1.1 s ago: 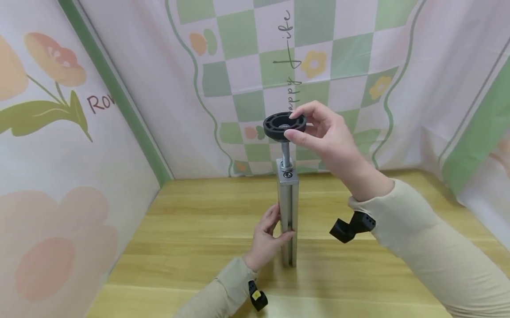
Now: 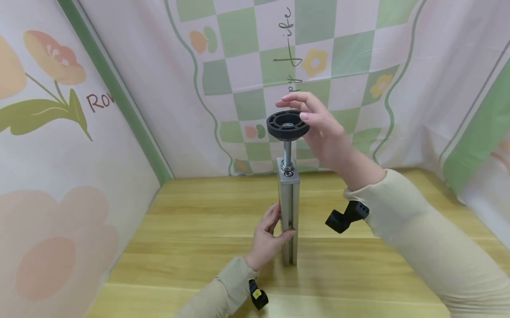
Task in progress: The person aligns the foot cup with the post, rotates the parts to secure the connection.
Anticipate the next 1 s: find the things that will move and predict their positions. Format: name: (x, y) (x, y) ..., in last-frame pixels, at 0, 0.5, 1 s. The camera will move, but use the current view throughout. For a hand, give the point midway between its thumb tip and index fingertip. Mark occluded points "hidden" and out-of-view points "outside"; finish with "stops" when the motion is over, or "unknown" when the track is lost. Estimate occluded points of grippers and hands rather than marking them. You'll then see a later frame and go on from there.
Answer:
right hand: (299, 110) (291, 116) (288, 123)

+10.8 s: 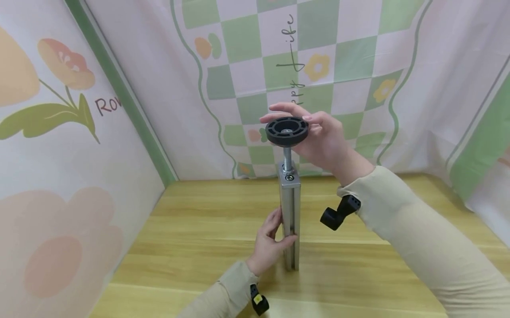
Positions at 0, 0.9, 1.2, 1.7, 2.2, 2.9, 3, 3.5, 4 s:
right hand: (296, 116) (304, 122) (303, 125) (300, 129) (298, 131) (294, 115) (295, 118) (301, 123) (303, 127)

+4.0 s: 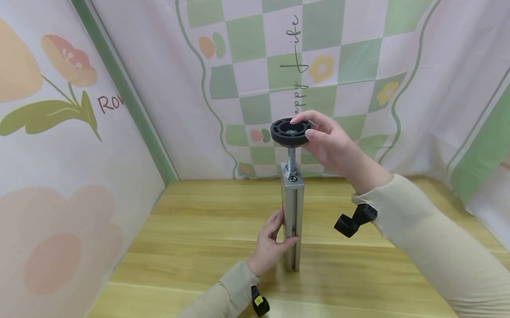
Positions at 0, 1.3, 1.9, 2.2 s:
right hand: (309, 127) (303, 130) (296, 131) (304, 130)

